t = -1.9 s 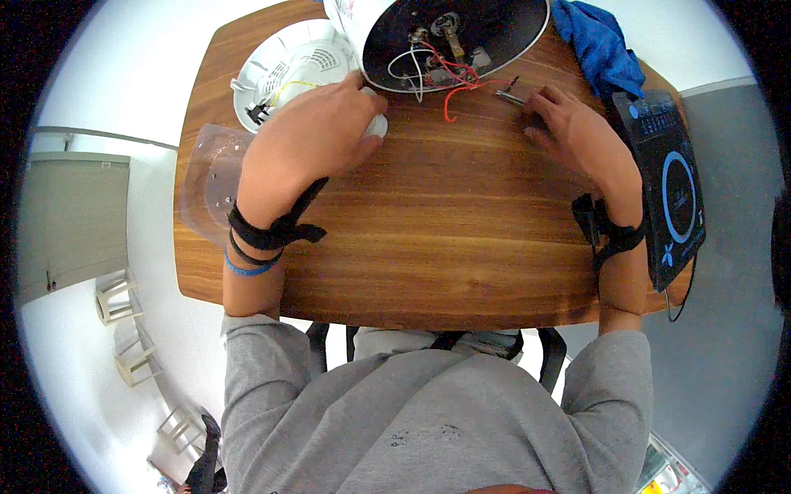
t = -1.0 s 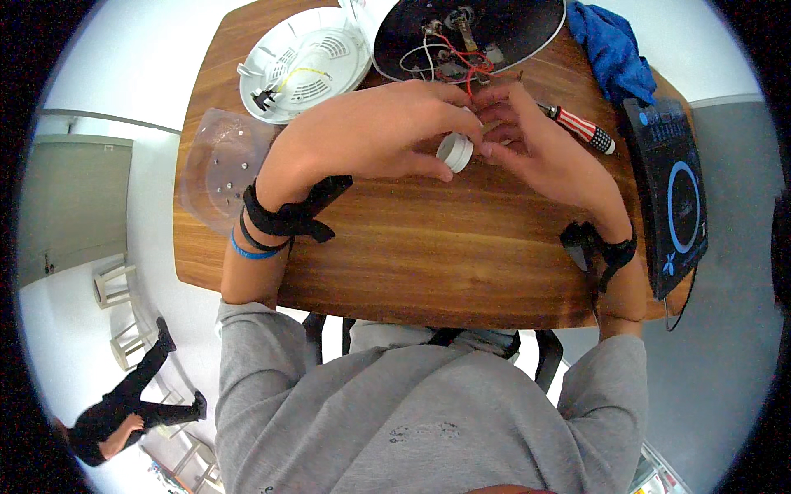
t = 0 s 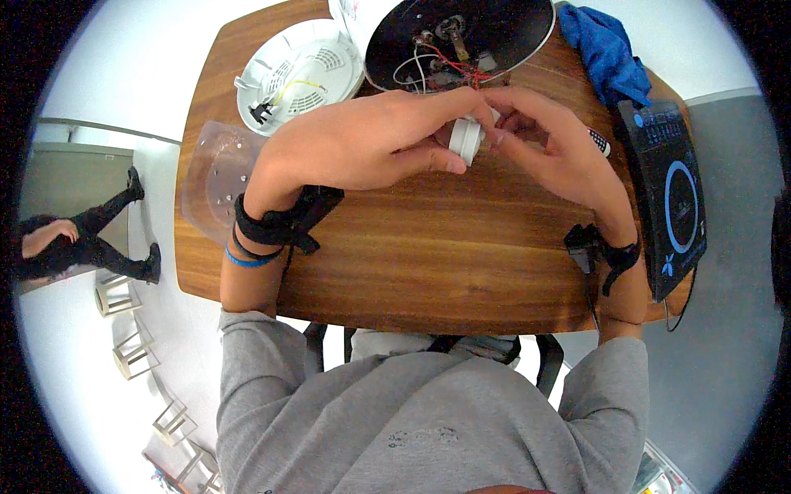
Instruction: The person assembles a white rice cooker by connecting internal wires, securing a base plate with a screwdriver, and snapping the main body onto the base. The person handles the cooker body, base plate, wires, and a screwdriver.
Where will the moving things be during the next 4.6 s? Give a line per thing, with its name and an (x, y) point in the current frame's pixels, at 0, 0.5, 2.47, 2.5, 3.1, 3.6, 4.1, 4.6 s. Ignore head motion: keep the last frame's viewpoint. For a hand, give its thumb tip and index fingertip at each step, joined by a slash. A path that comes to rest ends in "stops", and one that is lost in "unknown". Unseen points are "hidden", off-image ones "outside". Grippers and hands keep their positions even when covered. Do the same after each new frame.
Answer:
white cylindrical valve cup: (489, 120) (496, 131) (488, 136) (487, 136) (479, 139) (483, 135) (485, 127) (494, 133)
left hand: (458, 168)/(488, 126) (459, 161)/(480, 119) (461, 171)/(466, 121) (461, 171)/(465, 121) (457, 167)/(468, 118) (459, 164)/(468, 113) (451, 159)/(468, 112) (445, 147)/(464, 111)
right hand: (495, 141)/(474, 96) (495, 150)/(498, 116) (495, 158)/(483, 119) (494, 158)/(481, 118) (488, 156)/(478, 116) (488, 157)/(485, 122) (496, 149)/(499, 130) (491, 152)/(484, 118)

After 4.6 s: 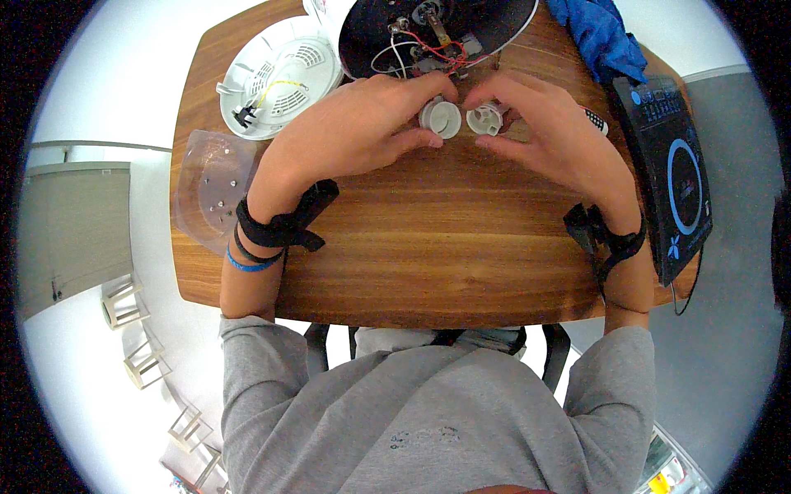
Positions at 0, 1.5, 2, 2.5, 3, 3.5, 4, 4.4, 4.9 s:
white round valve cap: (440, 119) (449, 115) (449, 114) (456, 94) (459, 88) (461, 98) stops
white cylindrical valve cup: (484, 119) (472, 118) (472, 119) (473, 110) (474, 103) (474, 114) (471, 114) (479, 107) (476, 107)
left hand: (434, 137)/(451, 97) (446, 150)/(463, 94) (448, 150)/(465, 95) (447, 118)/(471, 70) (450, 113)/(453, 65) (453, 123)/(466, 82) (449, 116)/(463, 79) (455, 118)/(462, 79) (454, 120)/(466, 82)
right hand: (482, 139)/(472, 103) (476, 140)/(477, 99) (473, 140)/(477, 101) (479, 128)/(484, 80) (477, 122)/(468, 67) (480, 127)/(474, 74) (480, 128)/(474, 75) (473, 127)/(479, 82) (476, 129)/(479, 74)

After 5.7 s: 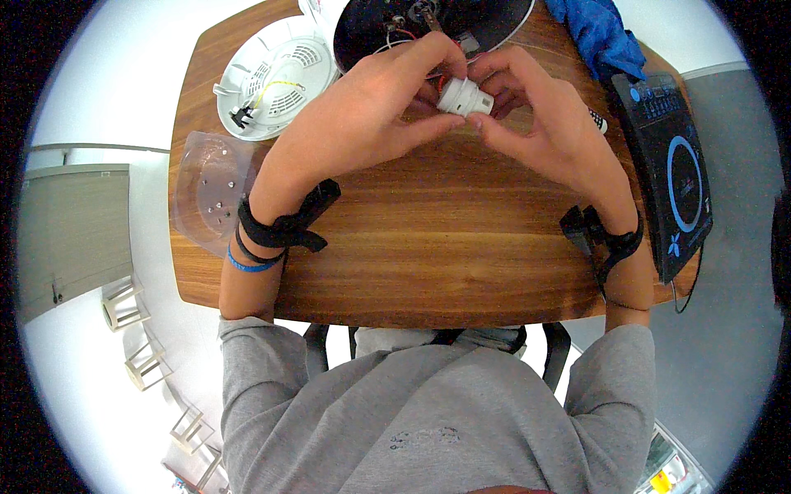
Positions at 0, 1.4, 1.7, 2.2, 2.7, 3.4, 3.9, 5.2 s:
white round valve cap: (455, 95) (456, 81) (464, 85) (472, 77) (452, 71) (447, 81) (451, 73) (481, 71)
white cylindrical valve cup: (478, 101) (462, 102) (465, 104) (473, 99) (478, 84) (479, 84) (483, 78) (483, 91)
left hand: (451, 120)/(456, 73) (451, 120)/(464, 65) (446, 121)/(461, 67) (454, 121)/(462, 60) (448, 101)/(445, 53) (439, 116)/(461, 49) (445, 108)/(460, 41) (467, 115)/(470, 54)
right hand: (470, 120)/(475, 73) (471, 116)/(471, 68) (469, 122)/(477, 71) (483, 112)/(480, 61) (487, 105)/(478, 59) (477, 107)/(477, 64) (484, 104)/(480, 55) (483, 102)/(487, 58)

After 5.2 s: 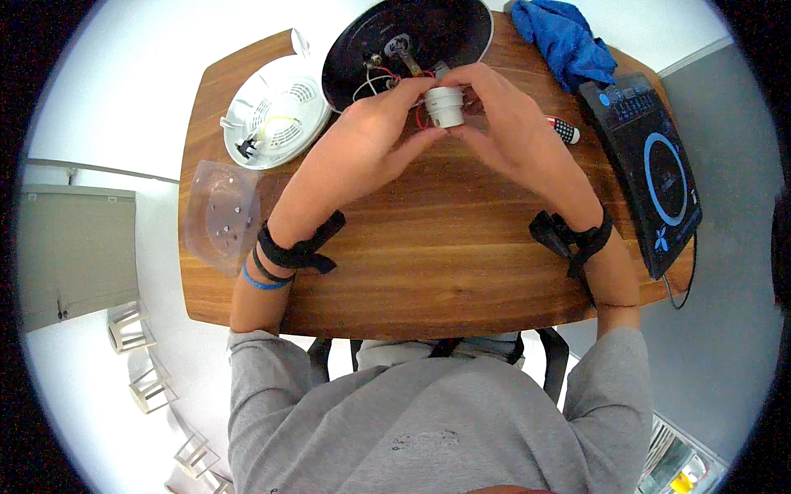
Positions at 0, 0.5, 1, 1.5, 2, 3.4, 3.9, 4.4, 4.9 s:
white round valve cap: (444, 99) (441, 107) (423, 152) (400, 147) (345, 146) (332, 138) stops
white cylindrical valve cup: (447, 116) (444, 124) (424, 166) (397, 161) (342, 161) (335, 151) stops
white rice cooker body: (405, 43) (405, 43) (405, 43) (405, 43) (405, 43) (406, 41) (412, 42) (430, 65) (435, 89)
left hand: (436, 138)/(435, 84) (432, 146)/(436, 96) (420, 171)/(407, 147) (388, 164)/(386, 141) (323, 150)/(324, 144) (368, 63)/(336, 60) (365, 103)/(330, 62) (372, 147)/(324, 55) (361, 155)/(326, 69)
right hand: (450, 125)/(449, 86) (444, 138)/(447, 96) (439, 177)/(438, 141) (427, 173)/(415, 134) (480, 116)/(480, 99) (493, 0)/(475, 18) (500, 33)/(488, 19) (513, 121)/(529, 39) (489, 171)/(543, 51)

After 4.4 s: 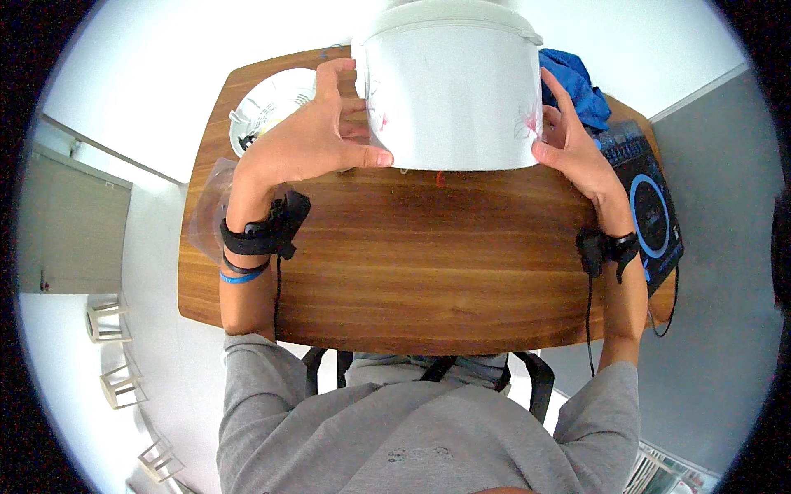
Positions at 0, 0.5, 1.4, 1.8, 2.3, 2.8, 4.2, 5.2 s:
white rice cooker body: (452, 89) (456, 112) (456, 126) (455, 124) (446, 121) (458, 120) (474, 153) (435, 108)
white round vented base plate: (274, 109) (274, 109) (274, 109) (274, 109) (274, 109) (274, 109) (274, 109) (277, 68)
left hand: (391, 160)/(353, 66) (378, 168)/(354, 80) (382, 175)/(352, 135) (389, 157)/(364, 64) (387, 196)/(374, 64) (373, 214)/(354, 84) (356, 186)/(341, 138) (275, 114)/(285, 100)
right hand: (524, 148)/(543, 74) (497, 196)/(555, 85) (491, 203)/(557, 98) (498, 200)/(508, 125) (508, 170)/(519, 110) (522, 168)/(534, 93) (520, 212)/(526, 113) (466, 179)/(478, 79)

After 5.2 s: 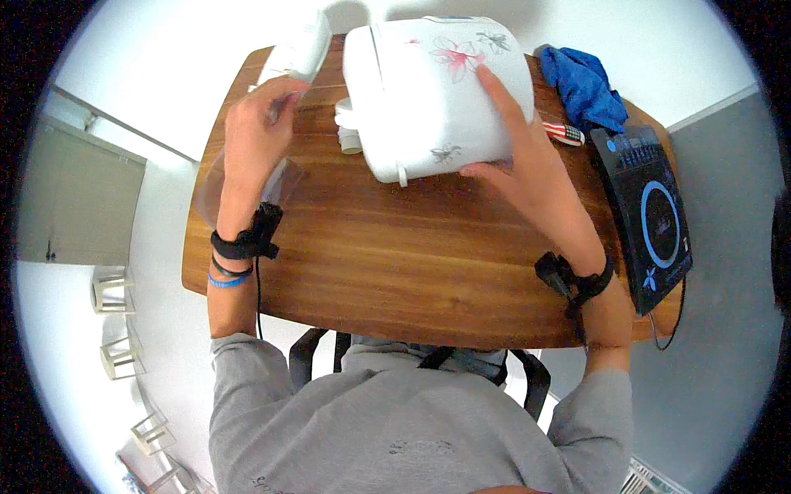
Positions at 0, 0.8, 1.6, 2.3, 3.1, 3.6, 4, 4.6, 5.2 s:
white rice cooker body: (435, 96) (406, 60) (384, 74) stops
white round vented base plate: (294, 56) (288, 76) (461, 203) (475, 178) stops
clear plastic screw container: (241, 188) (241, 188) (241, 188) (241, 188) (261, 172) (268, 162) (261, 179) stops
small metal screw: hidden hidden hidden hidden hidden hidden (450, 180) (471, 167) (475, 169)
left hand: (292, 98)/(302, 85) (273, 197)/(267, 216) (396, 263)/(404, 254) (354, 196)/(358, 179) (278, 188)/(281, 183) (297, 165)/(289, 162) (437, 179)/(441, 170) (465, 173)/(462, 158) (465, 176)/(444, 158)
right hand: (467, 168)/(480, 73) (416, 123)/(418, 42) (484, 240)/(457, 199) (494, 216)/(465, 195) (489, 219)/(466, 192) (489, 204)/(466, 185) (486, 186)/(476, 179) (487, 177)/(488, 164) (486, 179)/(488, 164)

